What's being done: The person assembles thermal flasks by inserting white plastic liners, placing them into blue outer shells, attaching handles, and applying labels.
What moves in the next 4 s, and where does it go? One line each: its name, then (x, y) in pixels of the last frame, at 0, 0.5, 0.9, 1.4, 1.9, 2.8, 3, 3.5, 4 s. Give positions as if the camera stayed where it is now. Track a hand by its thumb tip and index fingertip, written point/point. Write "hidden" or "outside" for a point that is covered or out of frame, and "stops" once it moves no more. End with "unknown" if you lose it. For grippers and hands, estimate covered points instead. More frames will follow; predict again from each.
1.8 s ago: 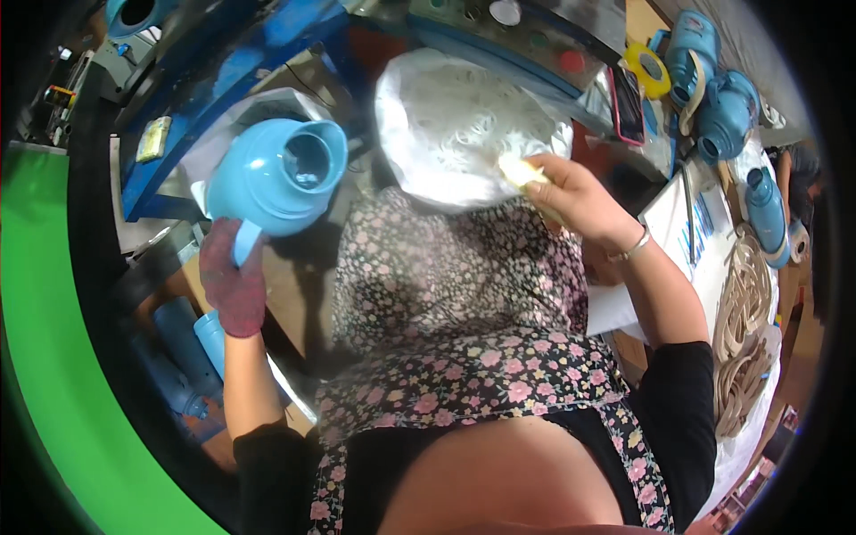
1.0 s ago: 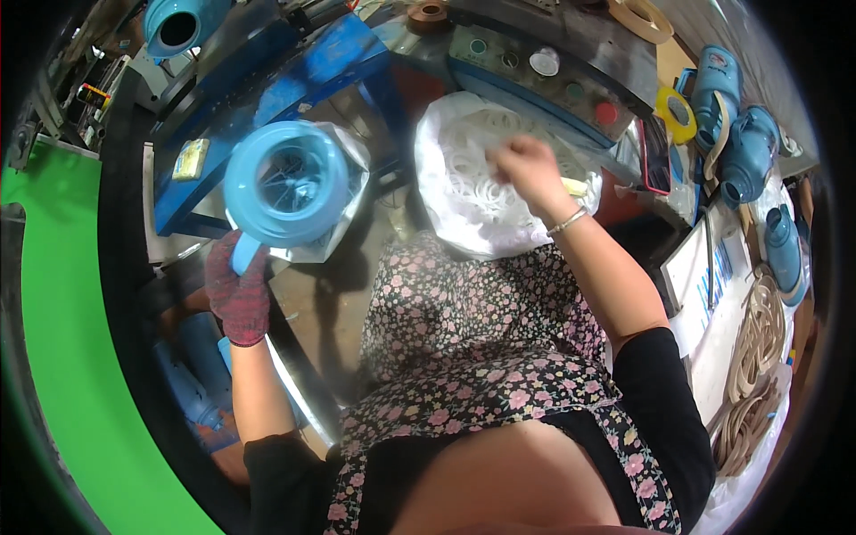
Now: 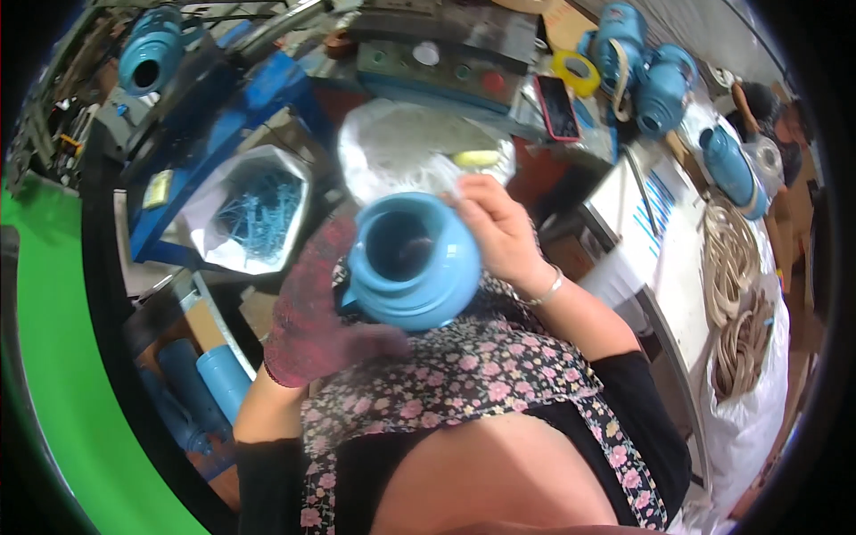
blue flask shell: (415, 261) (502, 255) (506, 260) (562, 305) (452, 257) (591, 215) (580, 204) (541, 209) (404, 188)
white plastic ring: (445, 177) (491, 255) (485, 254) hidden hidden hidden hidden hidden hidden
small blue and white label: hidden hidden hidden hidden (646, 248) (634, 250) (636, 262) (531, 201) hidden
left hand: (408, 326)/(366, 229) (465, 315)/(487, 249) (466, 313)/(488, 268) (489, 335)/(519, 293) (392, 316)/(363, 239) (534, 287)/(560, 292) (530, 308)/(555, 305) (536, 309)/(543, 302) (343, 141)/(336, 91)
right hand: (458, 213)/(451, 202) (538, 286)/(515, 263) (536, 303)/(527, 287) (521, 290)/(511, 279) (652, 255)/(659, 244) (632, 262)/(638, 254) (633, 269)/(639, 263) (535, 202)/(546, 197) (503, 241)/(497, 188)

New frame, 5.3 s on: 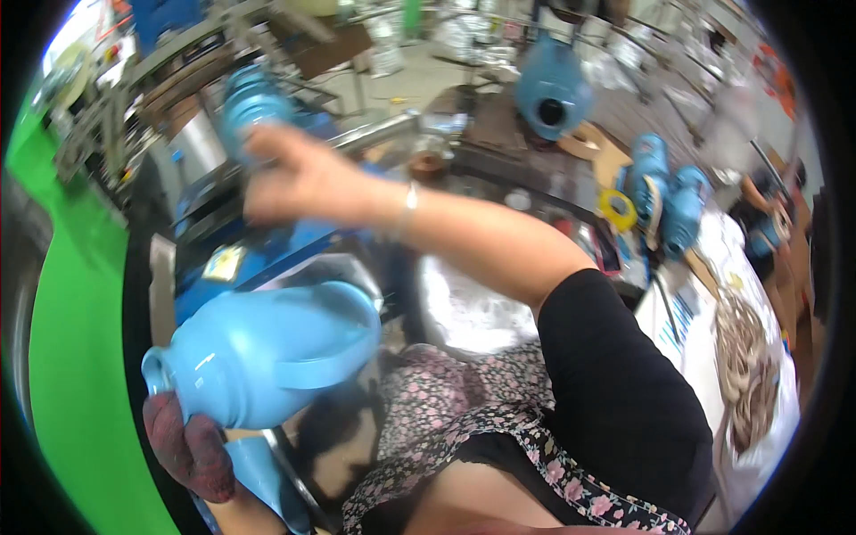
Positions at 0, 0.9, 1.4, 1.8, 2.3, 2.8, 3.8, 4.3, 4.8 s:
blue flask shell: (263, 354) (658, 284) (523, 108) (522, 77) (522, 77) (522, 77) (522, 77) (522, 77) hidden
blue flask shell: (552, 87) (545, 112) (458, 386) (449, 357) (517, 379) (499, 355) (497, 355) (568, 366) (501, 351)
beige curved carry handle: hidden hidden hidden hidden hidden hidden (744, 334) (753, 278) (543, 224)
left hand: (205, 422)/(186, 402) (529, 167)/(505, 156) (321, 412)/(330, 390) (346, 358)/(348, 325) (488, 332)/(487, 316) (466, 298)/(464, 267) (449, 301)/(464, 264) (522, 380)/(519, 353) (482, 297)/(475, 281)
right hand: (253, 215)/(248, 139) (691, 384)/(683, 358) (524, 148)/(501, 155) (571, 172)/(544, 176) (717, 383)/(723, 379) (719, 333)/(729, 328) (734, 329)/(734, 335) (752, 295)/(760, 287) (573, 265)/(555, 284)

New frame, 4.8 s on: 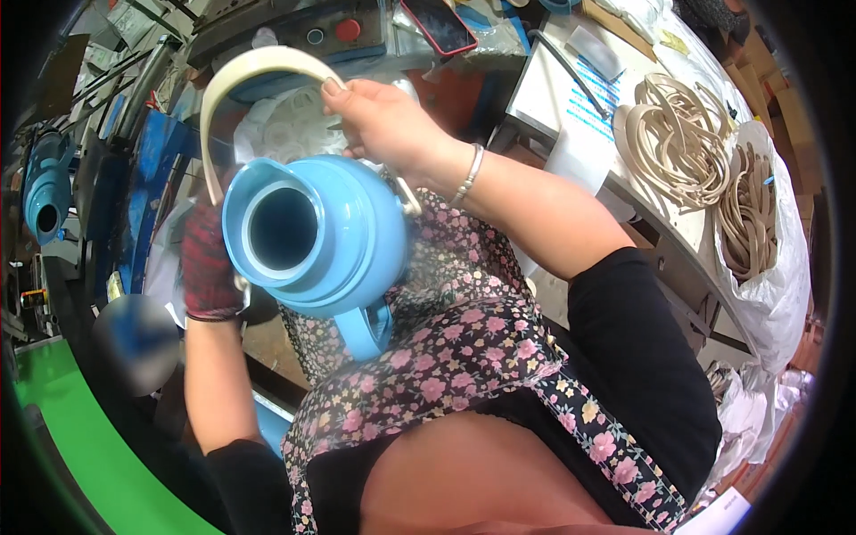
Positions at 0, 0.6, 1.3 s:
blue flask shell: (318, 238) (362, 215) (335, 204)
beige curved carry handle: (261, 60) (271, 63) (236, 48)
left hand: (244, 198)/(243, 177) (259, 155)/(274, 146) (217, 163)/(231, 140)
right hand: (325, 82)/(328, 120) (366, 120)/(348, 130) (399, 53)/(357, 64)

